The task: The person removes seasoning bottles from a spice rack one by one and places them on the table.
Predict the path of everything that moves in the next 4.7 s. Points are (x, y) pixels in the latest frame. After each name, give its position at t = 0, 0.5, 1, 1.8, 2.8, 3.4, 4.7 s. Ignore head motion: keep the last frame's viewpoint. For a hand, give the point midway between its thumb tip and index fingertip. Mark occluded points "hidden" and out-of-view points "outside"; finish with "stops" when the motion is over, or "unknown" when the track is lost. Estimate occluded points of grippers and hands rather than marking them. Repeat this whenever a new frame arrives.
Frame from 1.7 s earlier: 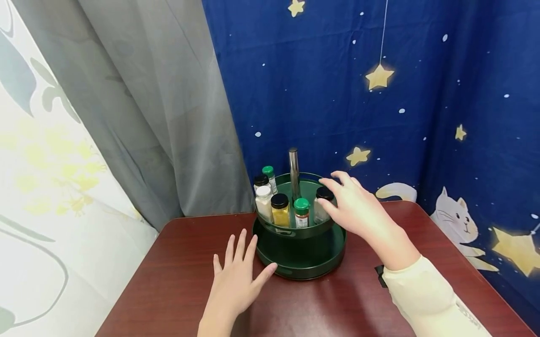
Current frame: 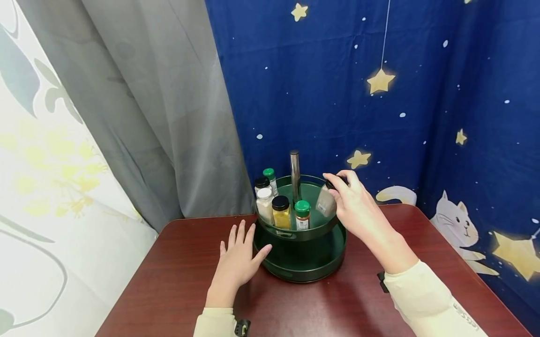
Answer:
black-lidded jar of gray seasoning: (327, 200) (334, 203) (338, 218) (351, 237) (353, 265) (353, 283) (384, 297)
right hand: (323, 182) (336, 186) (341, 201) (352, 223) (341, 247) (348, 278) (378, 284)

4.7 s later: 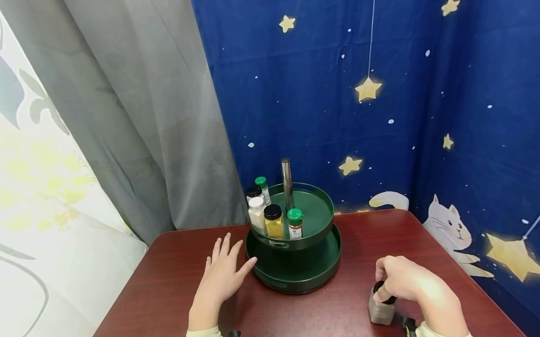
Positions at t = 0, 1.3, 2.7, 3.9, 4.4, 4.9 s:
right hand: (375, 292) (340, 245) (293, 222) (286, 226) (287, 225) (289, 218)

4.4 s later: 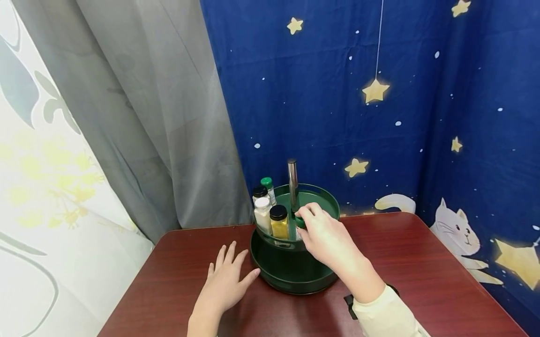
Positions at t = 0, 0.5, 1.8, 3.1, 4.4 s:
green-capped bottle of red seasoning: (300, 227) (303, 225) (310, 233) (344, 298) (349, 307)
right hand: (293, 225) (294, 219) (304, 224) (334, 290) (339, 302)

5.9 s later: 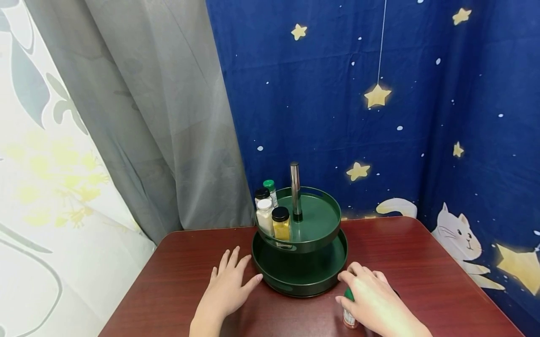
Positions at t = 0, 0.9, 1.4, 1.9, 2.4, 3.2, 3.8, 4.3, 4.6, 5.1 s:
right hand: (333, 295) (314, 276) (300, 261) (285, 241) (279, 231) (271, 220) (273, 224) (280, 222) (281, 217) (280, 213)

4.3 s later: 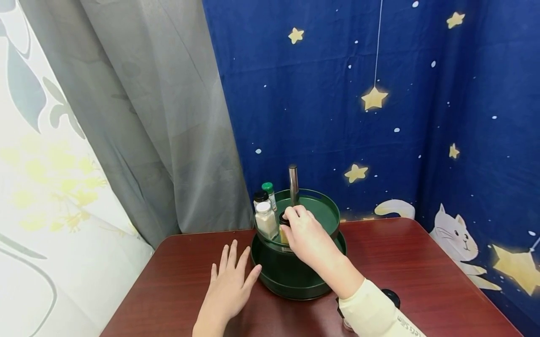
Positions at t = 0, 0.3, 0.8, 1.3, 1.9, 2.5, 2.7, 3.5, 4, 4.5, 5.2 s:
black-lidded jar of yellow seasoning: (284, 230) (287, 229) (287, 226) (286, 222) (287, 231) (299, 259) (303, 270) (317, 313) (320, 320) stops
right hand: (279, 224) (280, 220) (279, 215) (278, 211) (279, 219) (288, 246) (292, 258) (304, 300) (308, 313) stops

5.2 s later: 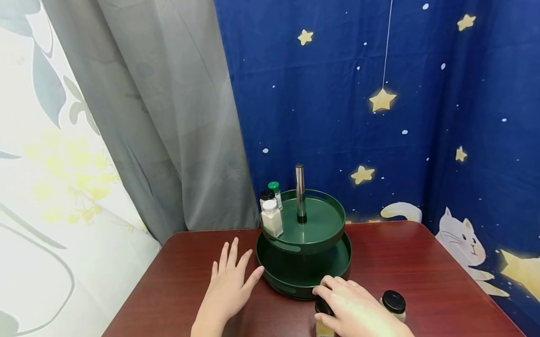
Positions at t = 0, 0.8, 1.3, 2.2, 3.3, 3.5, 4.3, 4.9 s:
right hand: (310, 311) (306, 300) (306, 282) (279, 245) (296, 248) (303, 249) (321, 245) (304, 225)

